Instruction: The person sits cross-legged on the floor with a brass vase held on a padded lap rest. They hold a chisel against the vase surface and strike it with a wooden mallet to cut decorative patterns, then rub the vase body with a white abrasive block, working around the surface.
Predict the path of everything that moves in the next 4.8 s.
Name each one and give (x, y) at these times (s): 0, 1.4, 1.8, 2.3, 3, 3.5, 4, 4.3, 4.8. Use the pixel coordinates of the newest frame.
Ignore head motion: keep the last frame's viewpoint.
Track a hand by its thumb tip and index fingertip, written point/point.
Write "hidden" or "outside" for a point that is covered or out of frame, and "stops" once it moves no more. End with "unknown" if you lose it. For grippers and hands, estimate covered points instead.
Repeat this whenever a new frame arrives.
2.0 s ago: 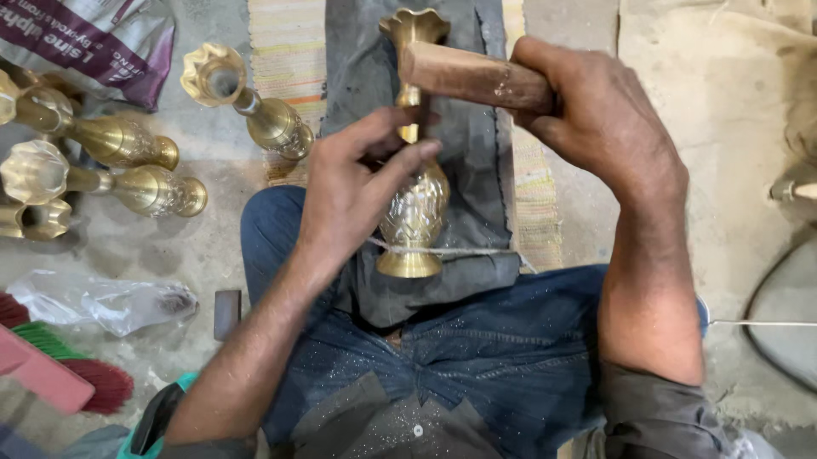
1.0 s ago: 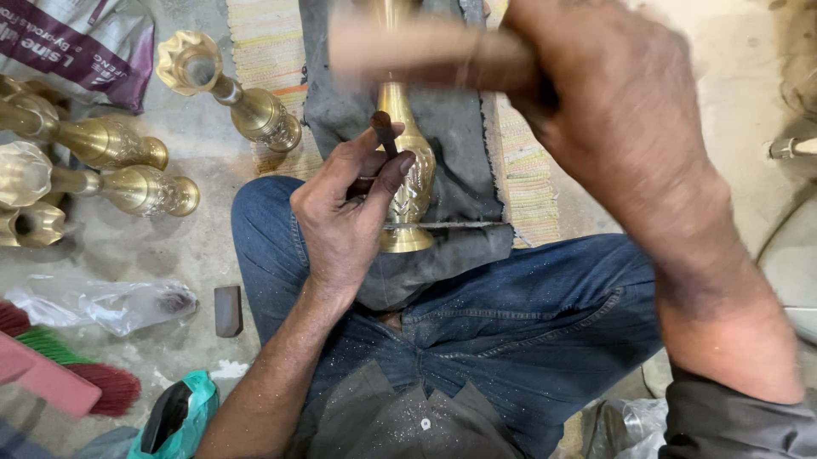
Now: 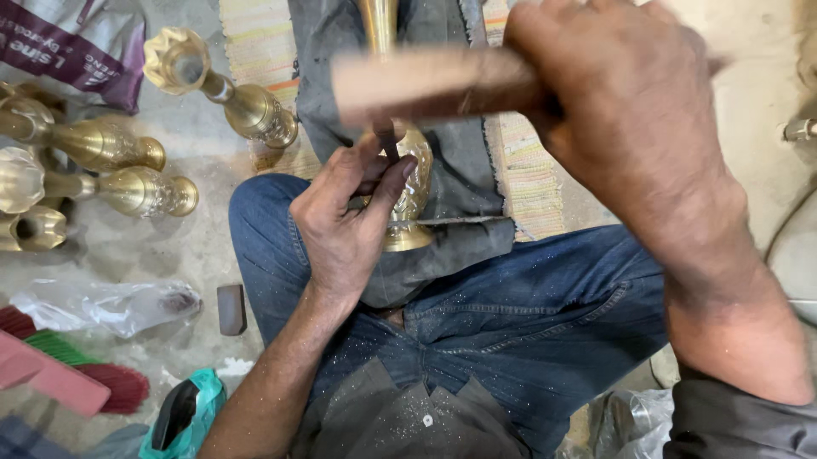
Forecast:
wooden mallet stick: (511, 79) (526, 129) (584, 105) (551, 167) (550, 172) (491, 164) (537, 104) (494, 123) (538, 108)
dark metal chisel: (389, 147) hidden (451, 147) (472, 160) (447, 179) (358, 166) (369, 159) (374, 155) (380, 156)
left hand: (405, 167)/(384, 135) (416, 190)/(397, 175) (453, 172)/(449, 138) (471, 183)/(484, 149) (441, 203)/(453, 168) (369, 188)/(365, 146) (377, 187)/(371, 147) (378, 186)/(375, 146) (384, 186)/(383, 148)
right hand: (533, 86)/(532, 56) (578, 123)/(579, 109) (587, 131)/(593, 117) (545, 169)/(564, 164) (531, 179)/(557, 166) (489, 182)/(504, 155) (508, 136)/(529, 102) (500, 147)/(521, 120) (499, 140)/(534, 134)

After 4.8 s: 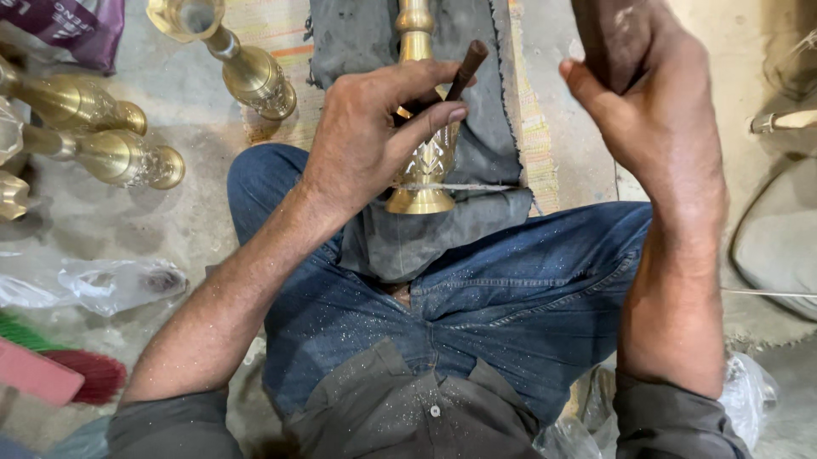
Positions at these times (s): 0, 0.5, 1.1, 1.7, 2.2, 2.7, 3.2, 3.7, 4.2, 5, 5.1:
wooden mallet stick: (617, 38) (616, 54) (599, 87) (617, 121) (623, 123) (560, 176) (590, 131) (603, 88) (500, 11) outside (540, 13)
dark metal chisel: (456, 87) (455, 99) (464, 106) (465, 112) (470, 110) (468, 144) (435, 88) (447, 120) (385, 96) (396, 83) (419, 91)
left hand: (457, 119)/(458, 79) (454, 128)/(459, 81) (462, 133)/(470, 92) (465, 137)/(477, 94) (464, 135)/(478, 98) (455, 153)/(490, 133) (430, 118)/(444, 73) (437, 141)/(452, 103) (401, 110)/(384, 73) (415, 106)/(404, 68) (428, 114)/(416, 79)
right hand: (569, 75)/(610, 66) (583, 79)/(608, 73) (575, 106)/(603, 89) (570, 105)/(598, 116) (568, 124)/(598, 121) (566, 137)/(587, 147) (571, 121)/(589, 112) (570, 109)/(587, 88) (578, 29)/(558, 0) (593, 42)/outside (574, 48)/(571, 8)

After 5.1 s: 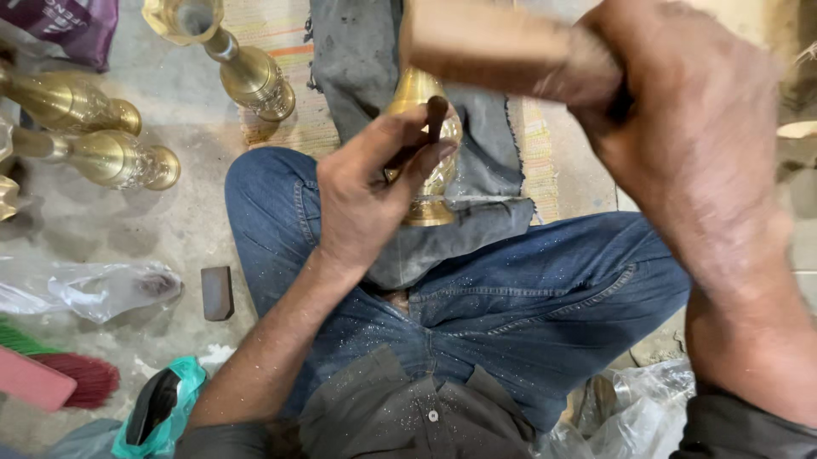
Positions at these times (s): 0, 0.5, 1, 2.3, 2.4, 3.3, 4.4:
wooden mallet stick: (562, 64) (597, 46) (612, 38) (617, 58) (576, 74) (619, 81) (565, 99)
dark metal chisel: (434, 128) (452, 117) (454, 115) (460, 119) (462, 120) (461, 125) (463, 129)
left hand: (442, 149)/(431, 116) (459, 142)/(451, 105) (460, 140)/(458, 96) (464, 147)/(459, 103) (464, 149)/(460, 105) (465, 155)/(461, 104) (464, 155)/(465, 111)
right hand: (593, 99)/(594, 63) (640, 89)/(650, 58) (619, 90)/(625, 61) (575, 75)/(622, 50) (588, 77)/(620, 62) (596, 120)/(615, 87) (588, 120)/(611, 101)

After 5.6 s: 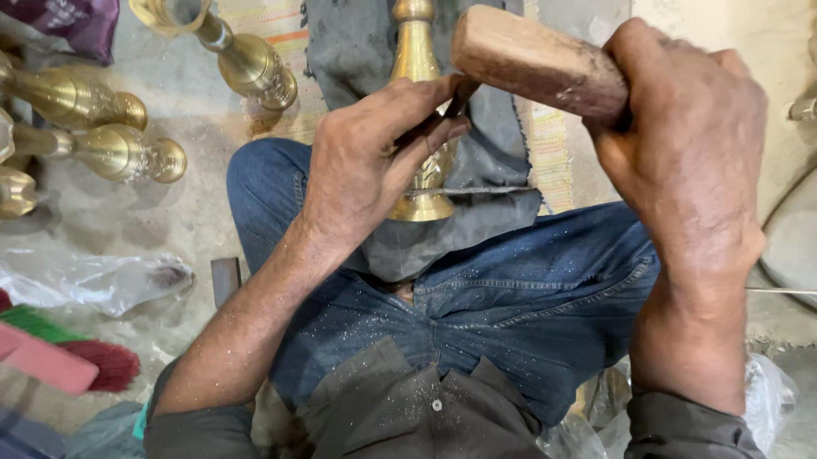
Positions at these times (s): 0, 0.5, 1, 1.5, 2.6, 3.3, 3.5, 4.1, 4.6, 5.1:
wooden mallet stick: (577, 79) (628, 70) (623, 109) (603, 135) (543, 104) outside outside (599, 23) (637, 66) (614, 114)
dark metal chisel: (453, 108) (450, 120) (484, 130) (492, 138) (354, 107) (340, 118) (354, 133) hidden hidden (497, 163)
left hand: (462, 134)/(452, 89) (455, 145)/(452, 100) (479, 158)/(492, 114) (476, 164)/(493, 126) (381, 133)/(357, 85) (370, 137)/(344, 126) (380, 137)/(352, 131) (411, 151)/(391, 125) (417, 163)/(395, 161) (489, 188)/(489, 149)
right hand: (613, 95)/(621, 78) (618, 100)/(653, 68) (587, 127)/(617, 116) (586, 135)/(619, 119) (539, 121)/(561, 86) outside outside (569, 35)/outside (609, 59)/(649, 52) (618, 118)/(652, 87)

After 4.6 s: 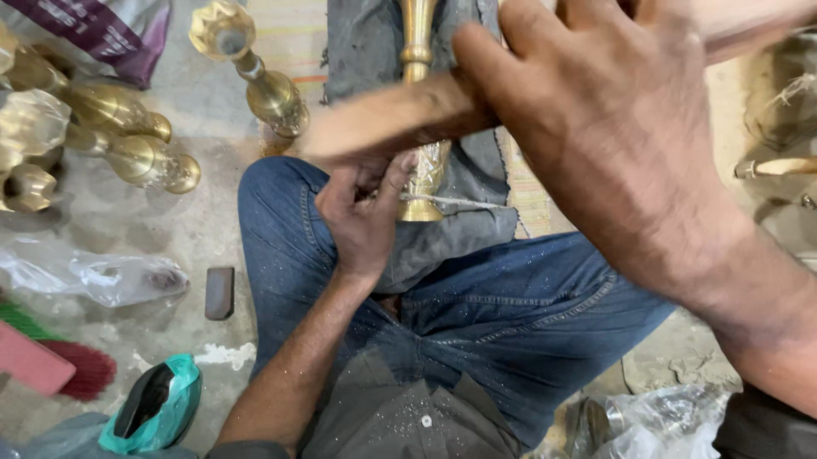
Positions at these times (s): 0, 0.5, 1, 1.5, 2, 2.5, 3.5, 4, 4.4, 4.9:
wooden mallet stick: (536, 79) (540, 124) (619, 121) (557, 138) (556, 135) (591, 119) (575, 144) (574, 149) (586, 158) (577, 155)
dark metal chisel: hidden (464, 163) (469, 165) (472, 167) (469, 163) (444, 169) hidden hidden hidden hidden
left hand: (404, 161)/(386, 158) (458, 183)/(458, 152) (466, 187)/(474, 149) (469, 184)/(477, 147) (463, 185)/(469, 149) (455, 174)/(445, 158) (444, 187)/(423, 169) (448, 191)/(424, 171) (446, 191)/(429, 169) (451, 195)/(430, 166)
right hand: (521, 76)/(539, 69) (545, 128)/(562, 105) (573, 136)/(598, 124) (562, 146)/(581, 125) (554, 148)/(581, 129) (593, 130)/(599, 104) (581, 125)/(589, 123) (587, 131)/(596, 132) (589, 141)/(597, 132) (592, 147)/(599, 145)

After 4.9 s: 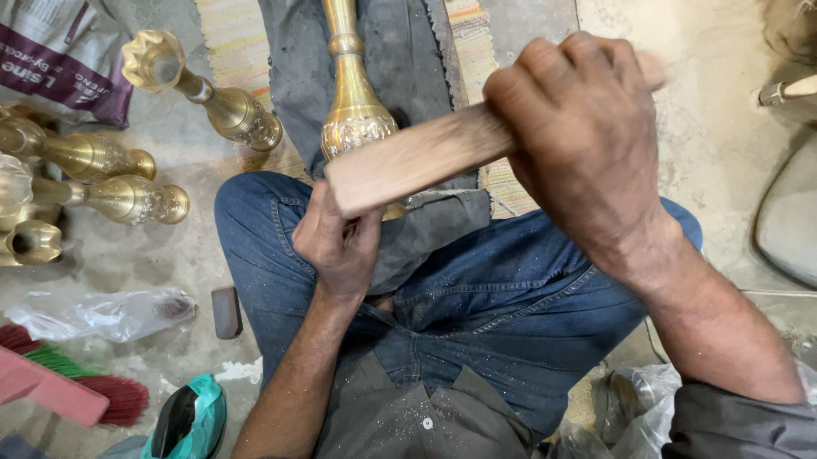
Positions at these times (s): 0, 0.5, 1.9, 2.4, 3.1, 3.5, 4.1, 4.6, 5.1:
wooden mallet stick: (495, 129) (510, 137) (433, 142) (457, 165) (459, 167) (485, 158) (466, 173) (429, 154) (425, 126)
dark metal chisel: hidden hidden (329, 164) (336, 171) (338, 170) (334, 180) (323, 178) (290, 159) (305, 176)
left hand: (386, 192)/(341, 168) (372, 194)/(344, 173) (333, 184)/(335, 142) (339, 193)/(349, 150) (332, 197)/(348, 160) (327, 202)/(341, 165) (318, 205)/(334, 168) (305, 184)/(302, 155) (317, 189)/(300, 154)
right hand: (511, 116)/(518, 113) (502, 111)/(510, 111) (435, 151)/(441, 127) (466, 151)/(482, 142) (474, 162)/(474, 147) (468, 155)/(474, 155) (458, 150)/(474, 154) (453, 158)/(443, 134) (430, 135)/(420, 119)

